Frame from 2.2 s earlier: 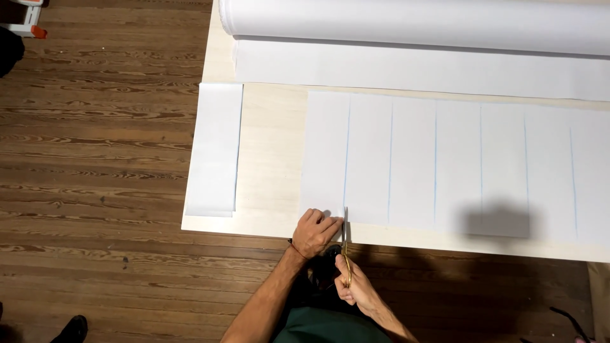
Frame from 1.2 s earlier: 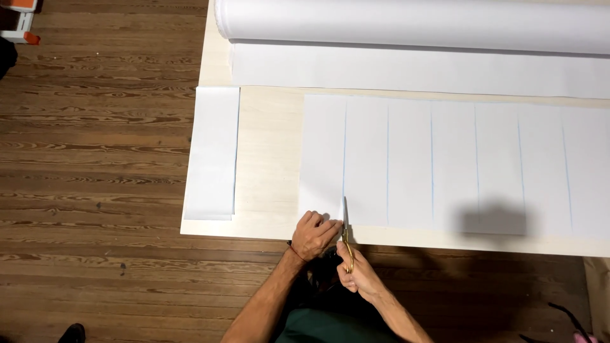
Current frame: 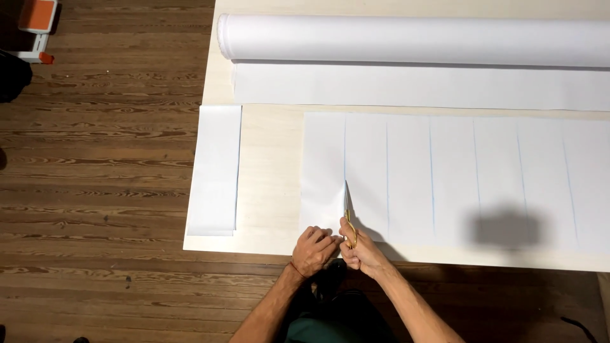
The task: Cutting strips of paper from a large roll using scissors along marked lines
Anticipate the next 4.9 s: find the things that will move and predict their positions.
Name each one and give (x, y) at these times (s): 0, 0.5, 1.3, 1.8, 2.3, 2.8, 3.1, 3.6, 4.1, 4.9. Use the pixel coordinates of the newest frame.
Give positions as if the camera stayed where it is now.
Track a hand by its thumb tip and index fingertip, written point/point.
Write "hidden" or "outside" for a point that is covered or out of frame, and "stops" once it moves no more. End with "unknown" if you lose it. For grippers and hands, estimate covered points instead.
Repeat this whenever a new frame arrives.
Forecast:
gold-handled scissors: (348, 214) (349, 202) (348, 173) (348, 155) (347, 141) (346, 136) (352, 141) (370, 197) (309, 193) (324, 275)
long white sheet with blue lines: (459, 180) (458, 178) (450, 173) (448, 171) (445, 170) (446, 172) (466, 173) (455, 184) (418, 180) (430, 179)
white paper strip: hidden hidden hidden hidden hidden hidden (305, 176) (267, 160) (211, 170) (209, 168)
left hand: (341, 245)/(338, 243) (340, 244)/(336, 245) (335, 235)/(338, 236) (336, 234)/(337, 236) (335, 236)/(337, 238) (333, 236)/(335, 238) (331, 243)/(334, 230) (247, 209)/(268, 194) (202, 224)/(218, 201) (266, 233)/(252, 209)
right hand: (344, 216)/(336, 236) (343, 203)/(338, 221) (337, 179)/(335, 191) (337, 160)/(343, 177) (336, 146)/(342, 163) (335, 139)/(337, 155) (348, 140)/(352, 163) (354, 213)/(363, 196) (296, 212)/(309, 196) (320, 289)/(319, 303)

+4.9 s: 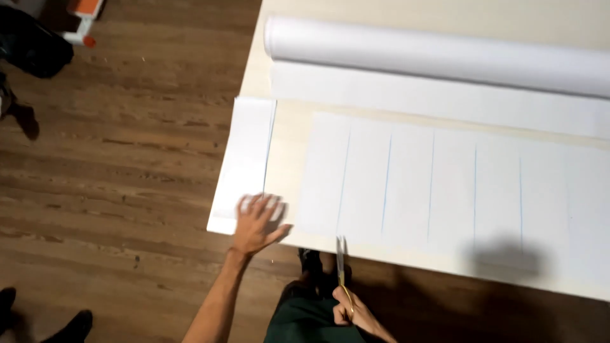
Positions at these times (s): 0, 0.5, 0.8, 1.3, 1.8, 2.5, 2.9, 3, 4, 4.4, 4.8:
gold-handled scissors: (341, 275) (339, 270) (338, 267) (338, 266) (338, 265) (337, 266) (337, 265) (337, 265) (338, 255) (340, 246) (342, 238)
left hand: (291, 227)/(281, 202) (333, 239)/(332, 234) stops
right hand: (337, 288)/(334, 302) (330, 282)/(324, 292) (328, 278)/(321, 286) (329, 275)/(320, 281) (330, 274)/(320, 287) (326, 275)/(322, 285) (327, 274)/(321, 285) (328, 274)/(320, 284) (327, 263)/(321, 272) (330, 253)/(323, 266) (332, 243)/(330, 262)

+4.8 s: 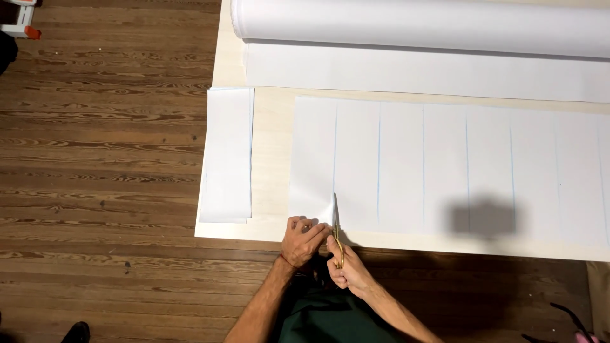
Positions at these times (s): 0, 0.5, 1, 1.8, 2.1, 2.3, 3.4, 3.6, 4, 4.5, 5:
gold-handled scissors: (337, 230) (337, 216) (338, 201) (335, 180) (335, 171) (336, 167) (336, 136) (337, 130) (336, 122) (348, 133) (358, 189)
long white sheet with blue lines: (453, 167) (454, 166) (453, 164) (447, 161) (446, 160) (444, 159) (436, 158) (435, 157) (435, 159) (463, 164) (454, 173)
white paper strip: hidden hidden hidden hidden hidden hidden hidden hidden hidden (303, 164) (245, 148)
left hand: (326, 228)/(329, 226) (323, 229)/(327, 228) (328, 230)/(327, 228) (327, 227)/(328, 226) (327, 227)/(328, 226) (327, 226)/(328, 226) (323, 224)/(326, 225) (324, 224)/(326, 225) (324, 224)/(325, 225) (315, 230)/(315, 203) (245, 206)/(238, 184)
right hand: (328, 237)/(328, 255) (329, 222)/(328, 239) (330, 207)/(321, 222) (327, 186)/(319, 199) (326, 176)/(319, 187) (326, 172)/(324, 187) (326, 138)/(324, 154) (327, 131)/(323, 148) (325, 123)/(323, 141) (342, 129)/(344, 157) (342, 208)/(353, 189)

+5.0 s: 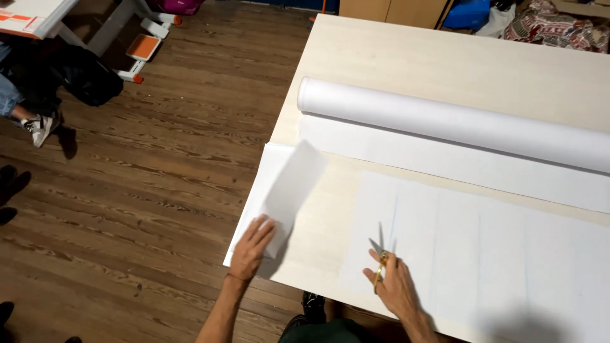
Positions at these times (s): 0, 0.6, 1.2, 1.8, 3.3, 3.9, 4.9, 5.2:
gold-handled scissors: (382, 255) (361, 283) (355, 334) (351, 316) (351, 312) (354, 297) (357, 270) (357, 262)
long white sheet with blue lines: (478, 257) (474, 256) (474, 256) (472, 249) stops
white paper strip: (288, 197) (272, 200) stops
left hand: (275, 249)/(275, 226) (253, 249)/(265, 227) (345, 292)/(342, 277) (349, 285)/(352, 281) (345, 283)/(354, 282) (345, 288)/(351, 285) stops
right hand: (365, 270)/(377, 254) (350, 298)/(350, 308) outside (341, 325)/(332, 334) (341, 320)/(335, 334) (344, 303)/(335, 315) (348, 274)/(347, 295) (348, 266)/(347, 284)

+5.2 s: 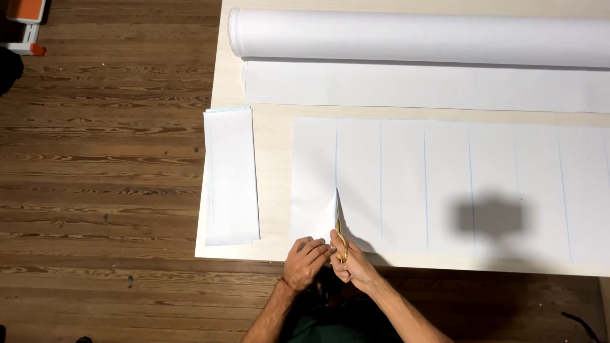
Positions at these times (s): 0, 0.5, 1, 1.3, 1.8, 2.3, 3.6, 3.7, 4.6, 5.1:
gold-handled scissors: (338, 225) (338, 209) (338, 195) (337, 184) (336, 168) (339, 151) (379, 176) (385, 188) (336, 204) (336, 288)
long white sheet with blue lines: (454, 186) (452, 185) (447, 183) (448, 182) (444, 180) (442, 180) (470, 189) (468, 185) (442, 185) (442, 185)
white paper strip: hidden hidden hidden hidden hidden hidden (307, 184) (302, 179) (224, 180) (226, 174)
left hand: (328, 254)/(333, 249) (330, 252)/(331, 251) (332, 250)/(331, 250) (329, 248)/(331, 248) (326, 247)/(328, 247) (326, 245)/(328, 247) (306, 246)/(319, 224) (300, 239)/(308, 217) (258, 245)/(247, 217) (320, 246)/(318, 239)
right hand: (329, 232)/(331, 250) (329, 217)/(321, 228) (328, 201)/(322, 212) (327, 187)/(321, 201) (326, 173)/(326, 187) (327, 155)/(331, 173) (367, 180)/(352, 199) (366, 200)/(376, 195) (321, 219)/(327, 222) (331, 298)/(320, 315)

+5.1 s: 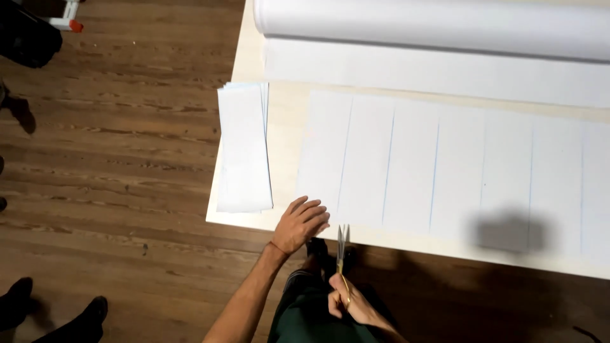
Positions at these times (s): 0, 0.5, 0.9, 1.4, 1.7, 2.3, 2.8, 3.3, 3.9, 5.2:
gold-handled scissors: (341, 266) (337, 249) (337, 247) (336, 248) (337, 247) (336, 242) (337, 230) (337, 222) (336, 211) (333, 209)
left hand: (329, 223)/(327, 216) (332, 220)/(335, 217) (332, 221)/(335, 217) (328, 220)/(335, 217) (327, 221)/(335, 218) (325, 224)/(334, 218) (325, 225)/(333, 219) (325, 224)/(330, 218) (322, 221)/(326, 220) (334, 246)/(332, 220)
right hand: (335, 274)/(324, 290) (327, 261)/(317, 262) (325, 260)/(324, 273) (327, 260)/(322, 273) (327, 259)/(325, 274) (326, 251)/(323, 263) (327, 236)/(317, 246) (329, 229)/(320, 239) (327, 215)/(321, 233) (322, 216)/(313, 220)

